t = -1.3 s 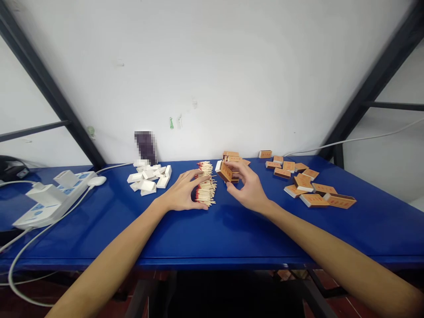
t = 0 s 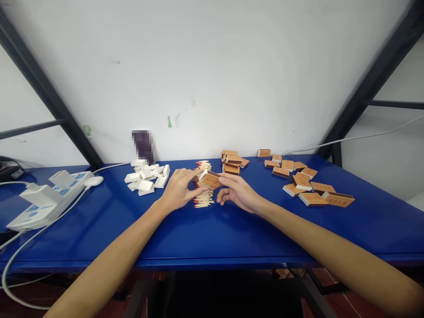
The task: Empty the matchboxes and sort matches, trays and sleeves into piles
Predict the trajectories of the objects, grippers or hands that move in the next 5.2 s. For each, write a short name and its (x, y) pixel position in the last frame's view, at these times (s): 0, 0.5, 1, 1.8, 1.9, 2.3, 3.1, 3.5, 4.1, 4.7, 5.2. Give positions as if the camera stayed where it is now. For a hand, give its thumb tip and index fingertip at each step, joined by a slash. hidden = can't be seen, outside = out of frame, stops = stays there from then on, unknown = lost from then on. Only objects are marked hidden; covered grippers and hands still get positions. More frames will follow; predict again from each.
orange matchbox sleeve: (211, 180) (214, 182) (216, 184) (212, 175) (213, 163) (211, 171) (209, 180) (215, 181) (217, 177) (246, 141) (251, 153)
white matchbox tray: (202, 175) (205, 184) (205, 186) (206, 171) (204, 162) (201, 170) (198, 180) (199, 181) (201, 182) (189, 160) (158, 163)
left hand: (206, 187)/(203, 172) (207, 189)/(207, 177) (208, 196)/(211, 178) (203, 178)/(209, 167) (204, 170)/(208, 157) (204, 173)/(207, 170) (196, 186)/(199, 176) (194, 187)/(198, 178) (195, 187)/(198, 177) (188, 167)/(187, 159) (161, 164)/(159, 159)
right hand: (217, 179)/(211, 179) (218, 178)/(217, 183) (218, 182)/(213, 179) (213, 176)/(210, 169) (212, 167)/(208, 162) (213, 173)/(206, 172) (212, 186)/(205, 180) (217, 187)/(210, 180) (221, 182)/(215, 176) (249, 144)/(248, 140) (250, 157)/(252, 154)

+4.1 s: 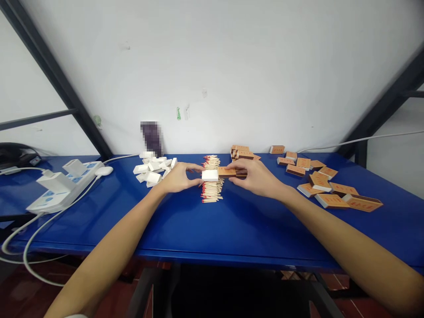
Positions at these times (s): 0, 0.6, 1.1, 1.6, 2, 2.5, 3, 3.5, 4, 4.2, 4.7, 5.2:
orange matchbox sleeve: (227, 172) (261, 134) (264, 148) (261, 155) (259, 156) (258, 156) (256, 157) (251, 156) (245, 155) stops
white matchbox tray: (210, 176) (199, 153) (166, 155) hidden hidden hidden hidden hidden hidden hidden hidden hidden
single red-tipped match: hidden hidden hidden hidden (201, 183) (203, 182) (203, 180) (203, 170) (204, 168) (204, 166) (194, 161) (190, 155)
left hand: (203, 181)/(207, 171) (197, 160)/(196, 152) (169, 157)/(167, 151) (195, 183)/(196, 178) (200, 188)/(201, 184) (200, 186)/(201, 185) (201, 182)/(201, 185) (201, 173)/(202, 175) (201, 171)/(206, 172) (203, 168)/(206, 168) (193, 162)/(194, 163) (185, 157)/(192, 156)
right hand: (231, 178)/(224, 171) (264, 138)/(263, 134) (263, 153)/(265, 150) (258, 156)/(257, 156) (261, 156)/(259, 155) (260, 156)/(258, 155) (260, 156)/(257, 155) (243, 155)/(238, 147) (206, 170)/(203, 172) (209, 169)/(206, 173) (218, 161)/(219, 162) (216, 169)/(212, 171)

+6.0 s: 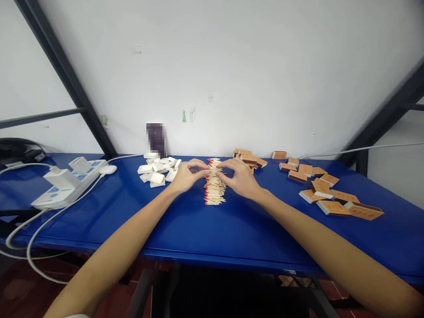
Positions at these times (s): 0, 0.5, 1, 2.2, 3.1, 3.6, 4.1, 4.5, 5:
left hand: (211, 172)/(209, 171) (203, 189)/(202, 187) (207, 188)/(205, 189) (210, 177)/(213, 176) (203, 185)/(203, 186) (210, 180)/(210, 181) (217, 196)/(219, 171) (216, 209)/(219, 172) (217, 203)/(218, 171)
right hand: (217, 172)/(215, 170) (218, 175)/(218, 177) (222, 169)/(221, 175) (218, 174)/(214, 176) (218, 176)/(216, 176) (228, 164)/(224, 166) (306, 203)/(291, 187) (310, 202)/(292, 194) (310, 204)/(287, 196)

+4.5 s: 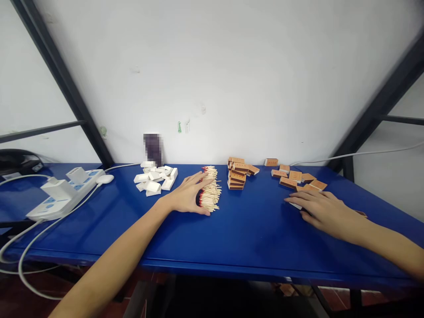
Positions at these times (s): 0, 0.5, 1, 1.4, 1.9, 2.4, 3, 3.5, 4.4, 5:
orange matchbox sleeve: (300, 203) (295, 206) (291, 203) (280, 200) (265, 192) (265, 190) (267, 192) (267, 193) (218, 160) (214, 166)
white matchbox tray: hidden hidden hidden hidden (257, 195) (260, 196) (261, 195) (261, 194) (211, 166) (206, 164)
right hand: (301, 209)/(285, 201) (302, 210)/(280, 202) (295, 204)/(278, 203) (282, 204)/(268, 201) (265, 199)/(254, 194) (267, 200)/(256, 192) (266, 200)/(256, 191) (266, 200)/(256, 190) (216, 159)/(223, 158) (211, 161)/(211, 162)

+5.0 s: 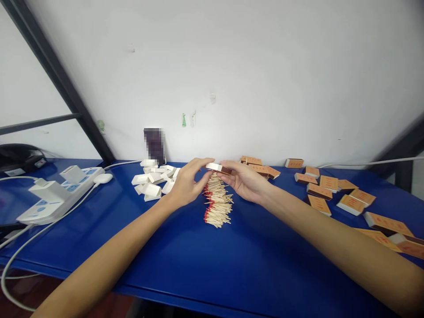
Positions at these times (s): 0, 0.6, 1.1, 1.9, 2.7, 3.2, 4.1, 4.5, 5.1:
orange matchbox sleeve: (225, 169) (218, 163) (221, 173) (254, 149) (257, 164) stops
white matchbox tray: (214, 166) (207, 161) (208, 171) (210, 160) (182, 177) (178, 180) (178, 180) hidden hidden
orange matchbox sleeve: (319, 205) (319, 205) (319, 205) (319, 205) (319, 205) (319, 209) (232, 182) (227, 183) (217, 171)
white matchbox tray: hidden hidden hidden hidden hidden hidden (222, 187) (216, 186) (206, 171)
left hand: (210, 173)/(215, 160) (213, 164)/(215, 164) (210, 176)/(212, 173) (207, 164)/(209, 163) (182, 182)/(184, 175) (178, 173)/(178, 172) (220, 192)/(230, 180) (216, 191)/(222, 180) (208, 173)/(208, 169)
right hand: (220, 162)/(221, 163) (220, 164)/(223, 165) (227, 178)/(227, 174) (256, 152)/(256, 151) (288, 174)/(284, 172) (302, 196)/(302, 194) (237, 173)/(236, 180) (234, 174)/(229, 178) (221, 175)/(218, 174)

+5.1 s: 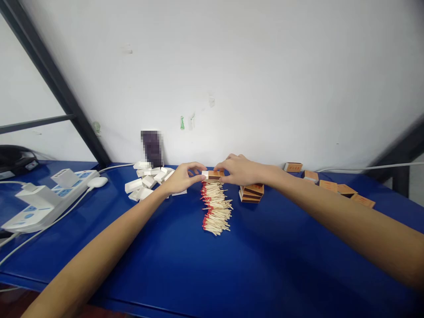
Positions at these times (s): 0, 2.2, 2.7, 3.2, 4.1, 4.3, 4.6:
orange matchbox sleeve: (216, 175) (287, 187) (287, 187) (287, 187) hidden hidden hidden
white matchbox tray: (205, 175) (178, 191) stops
orange matchbox: hidden hidden (305, 226) (244, 200) (205, 161) stops
left hand: (207, 177)/(207, 173) (194, 183)/(194, 182) (195, 181)/(198, 183) (213, 197)/(222, 183) (205, 166)/(202, 150) (208, 172)/(210, 157) (210, 172)/(210, 161)

